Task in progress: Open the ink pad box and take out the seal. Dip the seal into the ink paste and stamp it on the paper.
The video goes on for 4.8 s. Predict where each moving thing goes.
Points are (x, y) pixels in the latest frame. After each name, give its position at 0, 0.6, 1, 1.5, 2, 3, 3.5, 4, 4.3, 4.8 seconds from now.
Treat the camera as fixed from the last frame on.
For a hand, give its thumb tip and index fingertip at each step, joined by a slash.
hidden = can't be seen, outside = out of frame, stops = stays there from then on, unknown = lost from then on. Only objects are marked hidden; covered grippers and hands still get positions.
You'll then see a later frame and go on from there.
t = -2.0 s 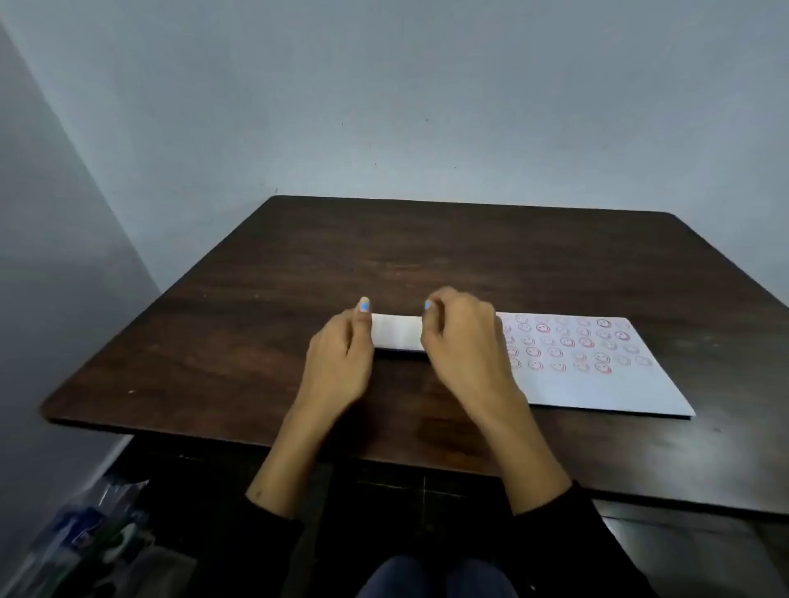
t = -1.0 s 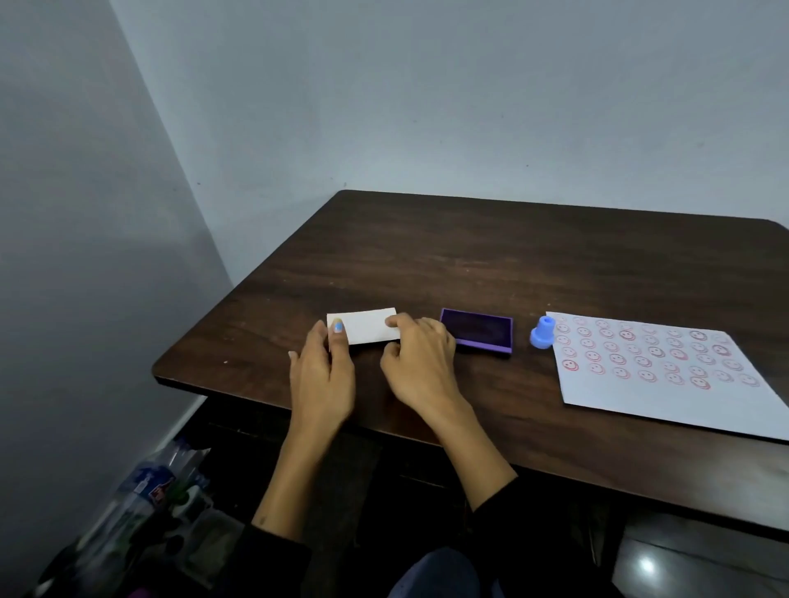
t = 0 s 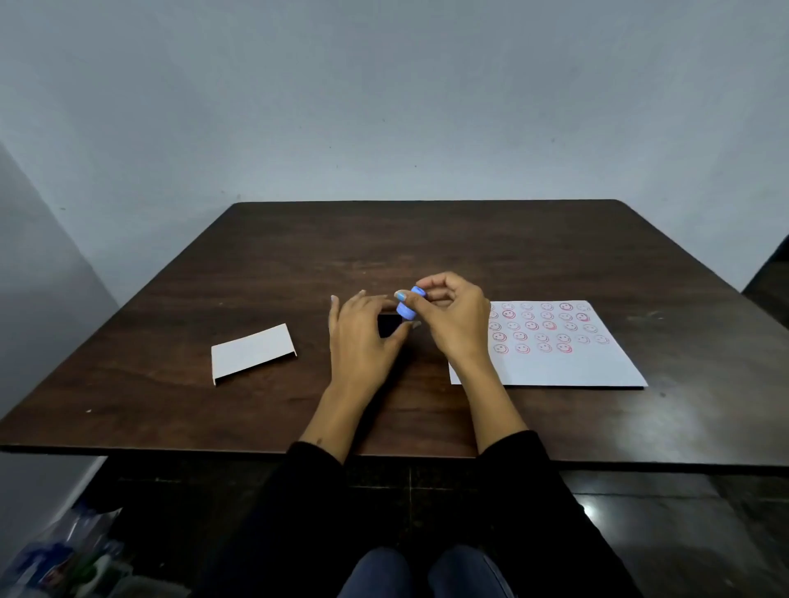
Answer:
small blue stamp: (411, 301) (415, 306) (461, 269) (381, 304) (359, 323) (358, 322) (480, 266) (599, 336) (622, 334) (600, 345)
round blue stamp cap: (406, 312) (411, 323) (434, 349) stops
left hand: (408, 316)/(397, 299) (419, 325)/(406, 318) (441, 352)/(408, 301) (389, 353)/(345, 302) (376, 342)/(348, 308) (376, 343)/(350, 322) (418, 335)/(408, 305) (489, 362)/(472, 312) (516, 384)/(489, 332) (510, 387)/(488, 321)
right hand: (398, 294)/(415, 290) (415, 296)/(415, 283) (471, 261)/(463, 254) (386, 304)/(379, 284) (359, 325)/(353, 305) (362, 321)/(360, 302) (470, 266)/(487, 250) (595, 330)/(601, 317) (616, 329)/(627, 316) (590, 346)/(600, 324)

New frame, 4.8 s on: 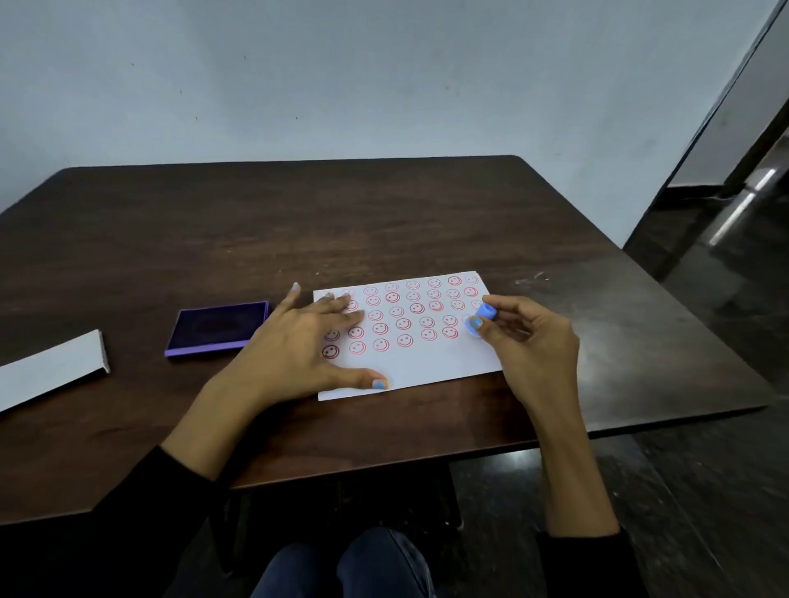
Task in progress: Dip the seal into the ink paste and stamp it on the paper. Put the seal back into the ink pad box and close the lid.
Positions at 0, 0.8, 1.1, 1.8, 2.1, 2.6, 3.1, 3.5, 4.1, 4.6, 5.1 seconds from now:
small blue stamp: (481, 318) (478, 320) (478, 320) (514, 289) (517, 275) (450, 268) (305, 204) (265, 236) (260, 246) (252, 251) (243, 252)
round blue stamp cap: (284, 348) (284, 348) (284, 348) (284, 348) (284, 348) (287, 349) (244, 269) (221, 265) stops
left hand: (380, 380)/(368, 300) (384, 382)/(368, 305) (379, 380)/(368, 305) (382, 380)/(366, 306) (328, 371)/(307, 292) (304, 350)/(300, 321) (266, 267)/(254, 250) (243, 262)/(224, 242) (247, 270)/(232, 238) (246, 269)/(230, 243) (237, 267)/(220, 246)
right hand: (472, 319)/(482, 294) (464, 321)/(481, 307) (464, 322)/(481, 310) (497, 285)/(518, 279) (504, 269)/(520, 266) (435, 262)/(455, 252) (298, 201)/(308, 196) (261, 230)/(266, 225) (253, 242)/(258, 233) (243, 250)/(249, 235) (232, 255)/(240, 236)

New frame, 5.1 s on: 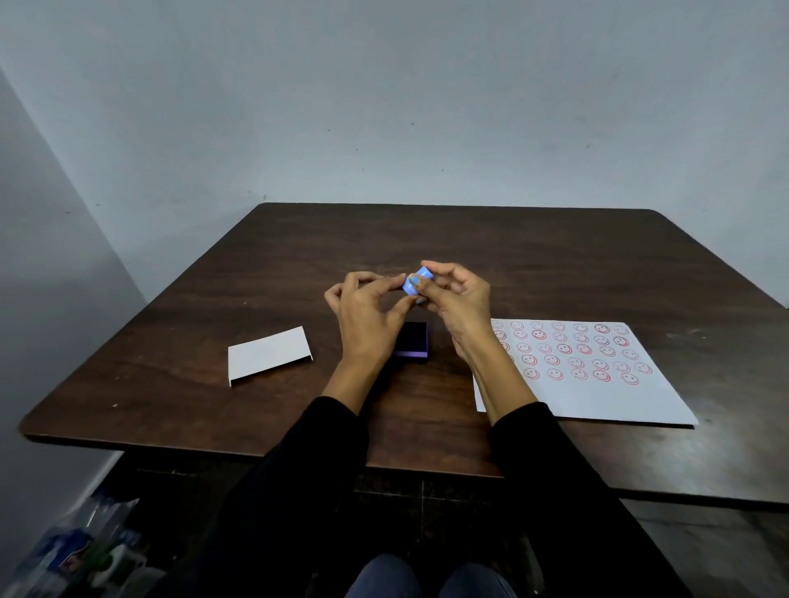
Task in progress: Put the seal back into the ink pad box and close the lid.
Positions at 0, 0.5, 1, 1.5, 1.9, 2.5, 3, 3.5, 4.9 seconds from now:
white ink pad lid: (269, 353) (269, 353) (269, 353) (267, 351) (291, 325) (388, 323) (390, 333) (393, 335) (395, 339)
small blue stamp: (419, 279) (453, 319) (454, 335) stops
round blue stamp cap: (411, 286) (452, 331) (453, 348) stops
left hand: (414, 291)/(402, 272) (374, 291)/(366, 265) (297, 295)/(276, 276) (213, 330)/(214, 349) (249, 318)/(243, 325) (346, 331)/(336, 309) (348, 339)/(344, 318) (353, 341)/(352, 322) (355, 336)/(341, 319)
right hand: (413, 280)/(420, 266) (449, 322)/(444, 306) (449, 338)/(443, 301) (293, 347)/(306, 330) (313, 335)/(318, 301) (413, 346)/(420, 316) (418, 347)/(425, 330) (423, 347)/(425, 336) (465, 342)/(491, 311)

